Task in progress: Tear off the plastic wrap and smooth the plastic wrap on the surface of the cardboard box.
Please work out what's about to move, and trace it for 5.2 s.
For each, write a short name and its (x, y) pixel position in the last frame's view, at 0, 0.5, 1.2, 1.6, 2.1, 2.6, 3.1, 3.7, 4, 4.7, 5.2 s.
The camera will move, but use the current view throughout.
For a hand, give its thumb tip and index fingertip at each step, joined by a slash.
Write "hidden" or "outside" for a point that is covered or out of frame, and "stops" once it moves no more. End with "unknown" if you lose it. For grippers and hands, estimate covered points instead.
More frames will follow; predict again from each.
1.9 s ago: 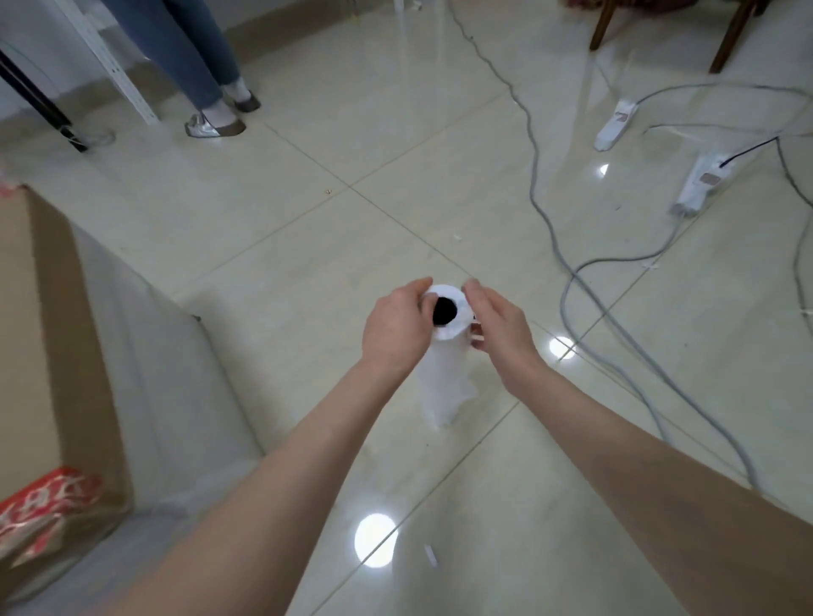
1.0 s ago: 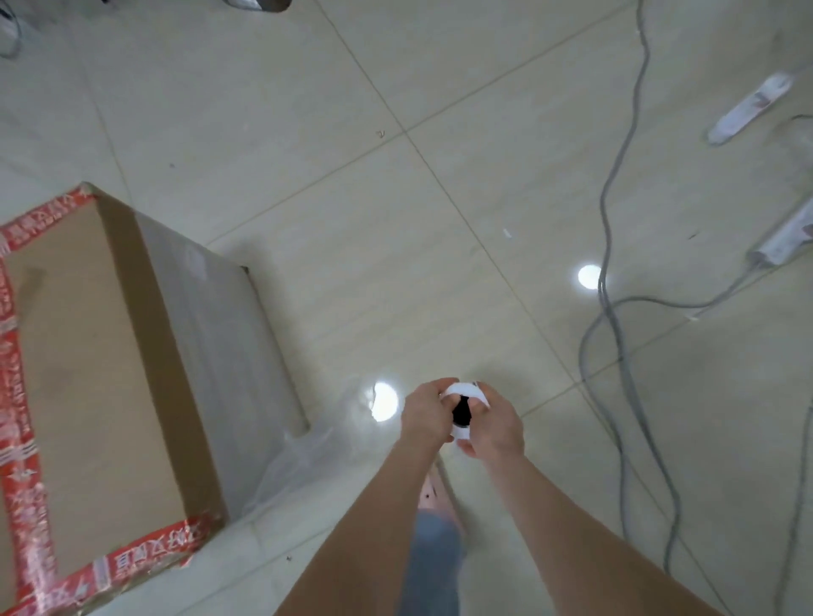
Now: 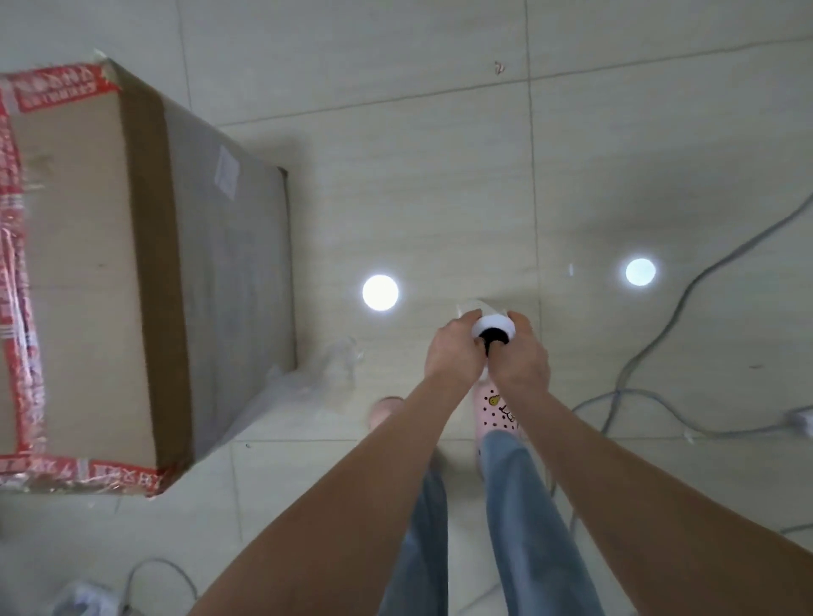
roll of plastic wrap: (490, 330) (501, 312) (501, 312) (501, 312) (501, 312) (501, 312) (501, 312) (501, 312) (501, 312) hidden hidden
sheet of clear plastic wrap: (295, 389) (295, 389) (295, 389) (295, 389) (295, 389) (279, 379) (272, 380) (265, 333) (258, 317) (247, 322) (241, 327)
left hand: (473, 335)/(479, 311) (353, 422)/(359, 393) (281, 441)/(278, 424) (299, 401)/(295, 385) (262, 445)/(259, 415) (278, 381)/(265, 367) (263, 380)/(254, 379) (278, 355)/(238, 321) (216, 331)/(219, 327) (210, 261)/(202, 257) (202, 242)/(212, 236)
right hand: (499, 338)/(506, 314) (371, 354)/(365, 320) (283, 419)/(274, 392) (303, 375)/(292, 360) (283, 378)/(277, 359) (306, 400)/(275, 357) (301, 407)/(270, 358) (268, 311)/(277, 314) (259, 283)/(252, 282) (260, 276)/(267, 274) (265, 266)/(270, 274)

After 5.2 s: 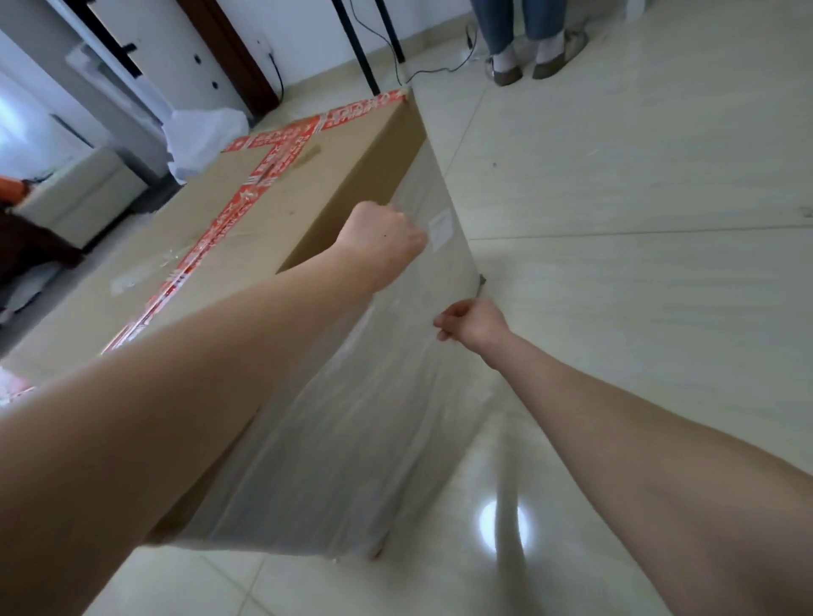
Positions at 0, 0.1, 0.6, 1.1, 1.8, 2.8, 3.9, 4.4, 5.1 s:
sheet of clear plastic wrap: (362, 406) (361, 410) (364, 420) (348, 418) (350, 411) (348, 424) (339, 412) (348, 407) (341, 413)
left hand: (391, 237)/(402, 242) (417, 246)/(429, 228) (428, 345)/(425, 329) (404, 336)/(395, 326) (394, 311)/(386, 295) (407, 349)/(404, 340) (386, 342)/(413, 288) (389, 339)/(416, 289) (387, 353)/(413, 305)
right hand: (435, 321)/(438, 328) (437, 320)/(440, 329) (452, 321)/(451, 330) (457, 352)/(456, 354) (453, 345)/(454, 350) (449, 342)/(452, 347) (393, 355)/(423, 347) (441, 307)/(457, 313) (407, 317)/(434, 310)

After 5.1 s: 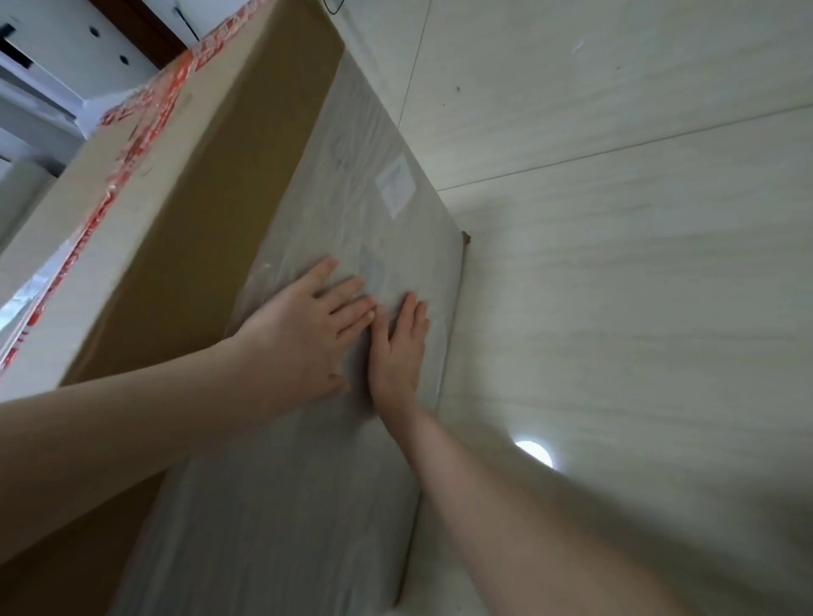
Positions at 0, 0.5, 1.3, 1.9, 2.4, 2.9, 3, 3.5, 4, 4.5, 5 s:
sheet of clear plastic wrap: (311, 457) (321, 417) (315, 426) (319, 432) (324, 421) (312, 436) (310, 439) (309, 437) (317, 432) (309, 433) (314, 422)
left hand: (352, 374)/(377, 299) (376, 284)/(390, 229) (341, 328)/(363, 252) (354, 361)/(382, 308) (377, 299)/(397, 231) (356, 354)/(374, 267) (353, 355)/(373, 266) (352, 353)/(374, 263) (388, 342)/(408, 271) (368, 347)/(387, 271) (376, 301)/(388, 213)
right hand: (376, 311)/(411, 293) (431, 238)/(453, 242) (362, 262)/(399, 245) (420, 287)/(440, 289) (436, 257)/(471, 256) (376, 286)/(412, 274) (377, 286)/(412, 274) (377, 285)/(413, 272) (437, 285)/(462, 285) (414, 290)/(442, 288) (437, 270)/(466, 279)

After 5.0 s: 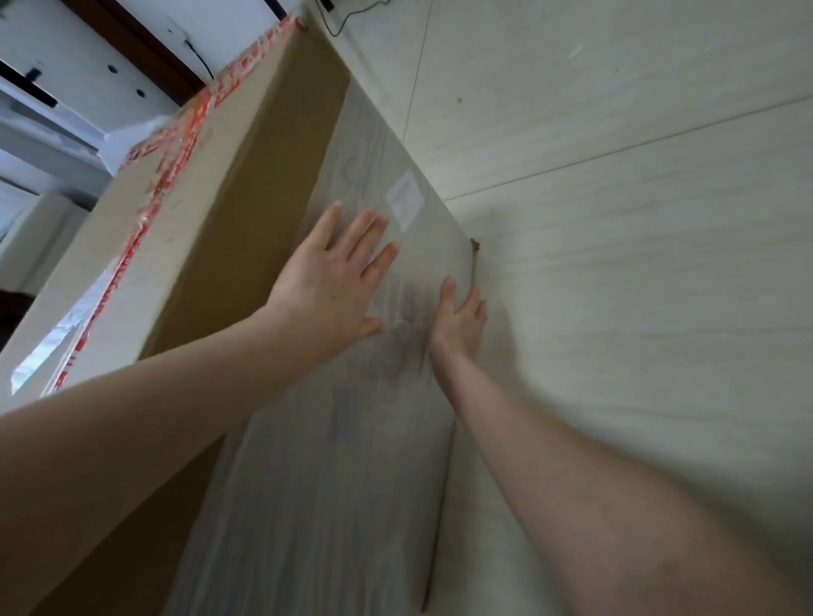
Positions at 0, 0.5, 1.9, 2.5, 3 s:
sheet of clear plastic wrap: (337, 432) (330, 449) (333, 446) (342, 438) (356, 451)
left hand: (392, 313)/(399, 230) (360, 367)/(373, 277) (389, 347)/(395, 276) (394, 318)/(404, 259) (382, 283)/(390, 245)
right hand: (448, 280)/(476, 287) (384, 298)/(419, 283) (405, 256)/(435, 251) (450, 247)/(468, 249) (424, 267)/(450, 252)

